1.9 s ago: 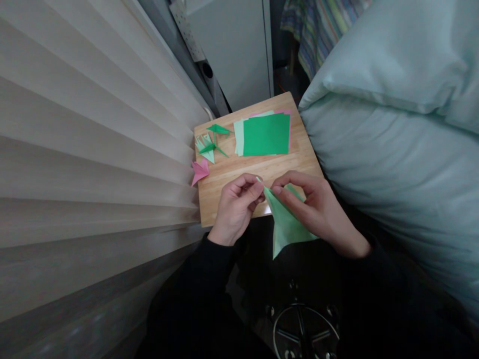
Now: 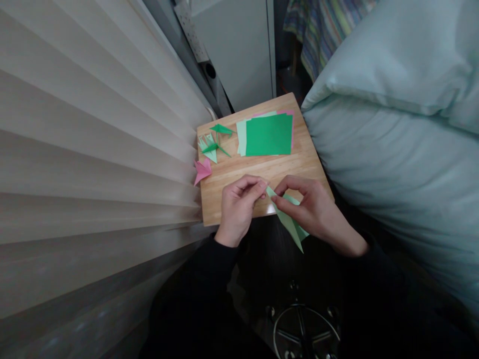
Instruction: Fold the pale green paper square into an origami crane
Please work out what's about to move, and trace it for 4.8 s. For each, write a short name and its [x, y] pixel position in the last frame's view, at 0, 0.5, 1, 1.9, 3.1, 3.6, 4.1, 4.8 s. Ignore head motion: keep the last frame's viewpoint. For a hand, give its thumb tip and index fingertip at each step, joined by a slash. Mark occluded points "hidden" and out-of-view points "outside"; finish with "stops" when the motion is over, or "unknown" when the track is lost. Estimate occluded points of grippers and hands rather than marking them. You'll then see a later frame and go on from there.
pale green origami paper (partly folded crane): [290, 220] [288, 225] [284, 222] [272, 202] [276, 177] [269, 161] [273, 154] [275, 153]
left hand: [271, 182]/[268, 186] [278, 189]/[273, 196] [263, 186]/[258, 192] [272, 203]/[263, 199] [264, 192]/[259, 182] [262, 185]/[252, 177] [263, 185]/[260, 170] [281, 184]/[274, 170]
right hand: [273, 198]/[276, 204] [275, 198]/[275, 203] [265, 200]/[269, 203] [273, 202]/[278, 207] [300, 163]/[305, 167] [260, 184]/[273, 186] [260, 185]/[267, 187] [276, 177]/[282, 183]

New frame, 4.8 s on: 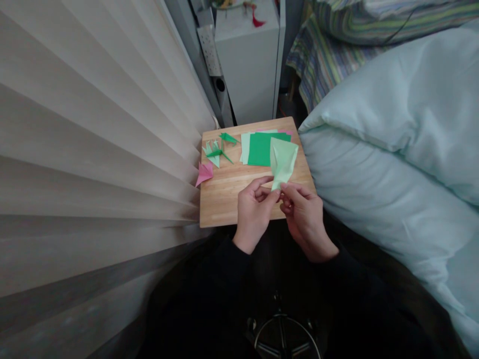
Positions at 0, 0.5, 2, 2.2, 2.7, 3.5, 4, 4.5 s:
pale green origami paper (partly folded crane): [281, 164] [266, 175] [261, 179] [263, 179] [261, 179] [269, 180] [267, 179] [263, 187]
left hand: [284, 190]/[277, 178] [271, 191]/[256, 173] [271, 190]/[269, 184] [273, 190]/[272, 184] [270, 188]/[268, 182] [255, 188]/[239, 162] [249, 183]/[243, 183] [236, 177]/[245, 181]
right hand: [281, 183]/[284, 190] [274, 187]/[275, 192] [275, 192]/[274, 197] [277, 190]/[277, 197] [277, 191]/[275, 196] [289, 181]/[294, 184] [290, 181]/[297, 185] [291, 184]/[295, 189]

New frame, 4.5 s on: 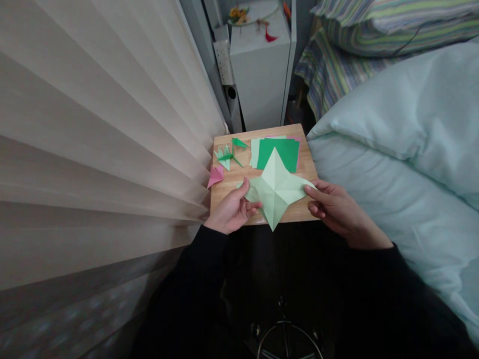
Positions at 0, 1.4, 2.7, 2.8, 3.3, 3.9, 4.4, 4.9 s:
pale green origami paper (partly folded crane): [275, 189] [264, 189] [284, 207] [285, 208] [283, 200] [281, 203] [283, 201] [278, 199]
left hand: [248, 180]/[257, 184] [260, 184]/[253, 179] [271, 203]/[276, 196] [270, 205]/[277, 200] [274, 210]/[274, 195] [281, 208]/[279, 196] [269, 198]/[276, 196] [279, 199]/[274, 193]
right hand: [303, 187]/[305, 192] [271, 206]/[283, 174] [290, 195]/[297, 201] [289, 195]/[299, 203] [291, 204]/[294, 200] [289, 203]/[283, 199] [297, 197]/[285, 197] [283, 198]/[284, 197]

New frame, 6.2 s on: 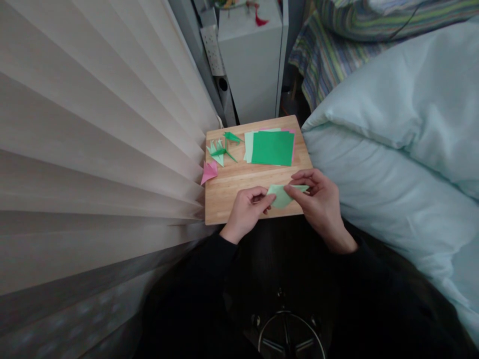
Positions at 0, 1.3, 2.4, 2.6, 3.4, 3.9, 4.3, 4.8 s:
pale green origami paper (partly folded crane): [281, 195] [270, 204] [275, 199] [274, 199] [274, 198] [275, 199] [277, 199] [282, 192]
left hand: [281, 197]/[274, 206] [276, 193]/[272, 200] [276, 194]/[272, 195] [276, 194]/[271, 196] [275, 193]/[267, 197] [273, 193]/[269, 198] [272, 193]/[269, 198] [260, 183]/[257, 187]
right hand: [283, 187]/[293, 180] [273, 200]/[277, 208] [276, 193]/[279, 197] [276, 192]/[280, 197] [279, 193]/[283, 200] [282, 191]/[285, 198] [284, 190]/[287, 198] [295, 179]/[297, 185]

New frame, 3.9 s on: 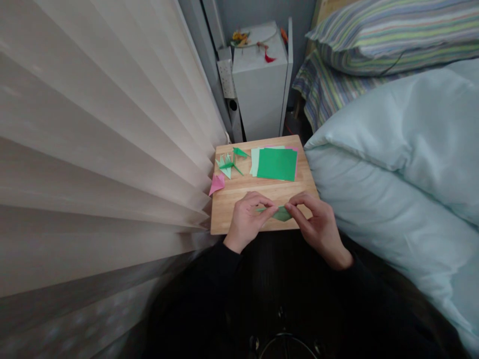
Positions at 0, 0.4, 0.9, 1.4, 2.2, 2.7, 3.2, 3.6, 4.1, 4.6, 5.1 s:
pale green origami paper (partly folded crane): [281, 212] [282, 213] [287, 206] [283, 206] [275, 204] [275, 201] [276, 199] [278, 200] [279, 198] [271, 203] [268, 215]
left hand: [279, 207]/[274, 211] [277, 207]/[275, 211] [267, 197]/[264, 201] [278, 203]/[273, 210] [271, 198]/[264, 211] [274, 205]/[270, 205] [275, 208]/[267, 195] [276, 208]/[273, 197] [274, 201]/[272, 198] [271, 206]/[261, 196] [270, 216]/[261, 207]
right hand: [287, 205]/[289, 212] [289, 204]/[292, 212] [299, 195]/[300, 200] [279, 206]/[282, 208] [272, 211]/[276, 213] [279, 203]/[285, 198] [279, 206]/[288, 201] [279, 205]/[289, 198] [280, 206]/[279, 206] [277, 208]/[275, 209] [268, 216]/[278, 206]

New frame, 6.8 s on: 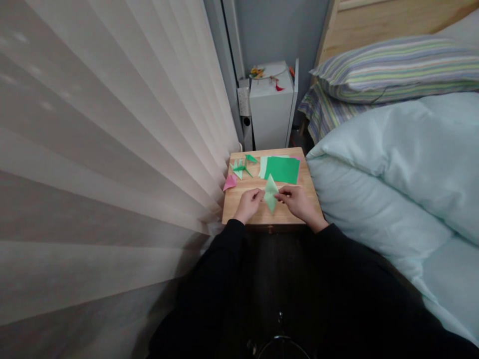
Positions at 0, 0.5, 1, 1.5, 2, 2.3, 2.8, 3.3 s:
left hand: [268, 190]/[263, 199] [262, 186]/[267, 188] [265, 194]/[271, 188] [270, 197]/[273, 192] [274, 193]/[271, 193] [274, 193]/[267, 186] [272, 195]/[268, 191] [266, 190]/[265, 189]
right hand: [274, 194]/[276, 200] [272, 192]/[265, 189] [271, 200]/[267, 193] [276, 189]/[274, 194] [271, 191]/[275, 195] [272, 191]/[280, 190] [269, 194]/[273, 199] [271, 195]/[273, 202]

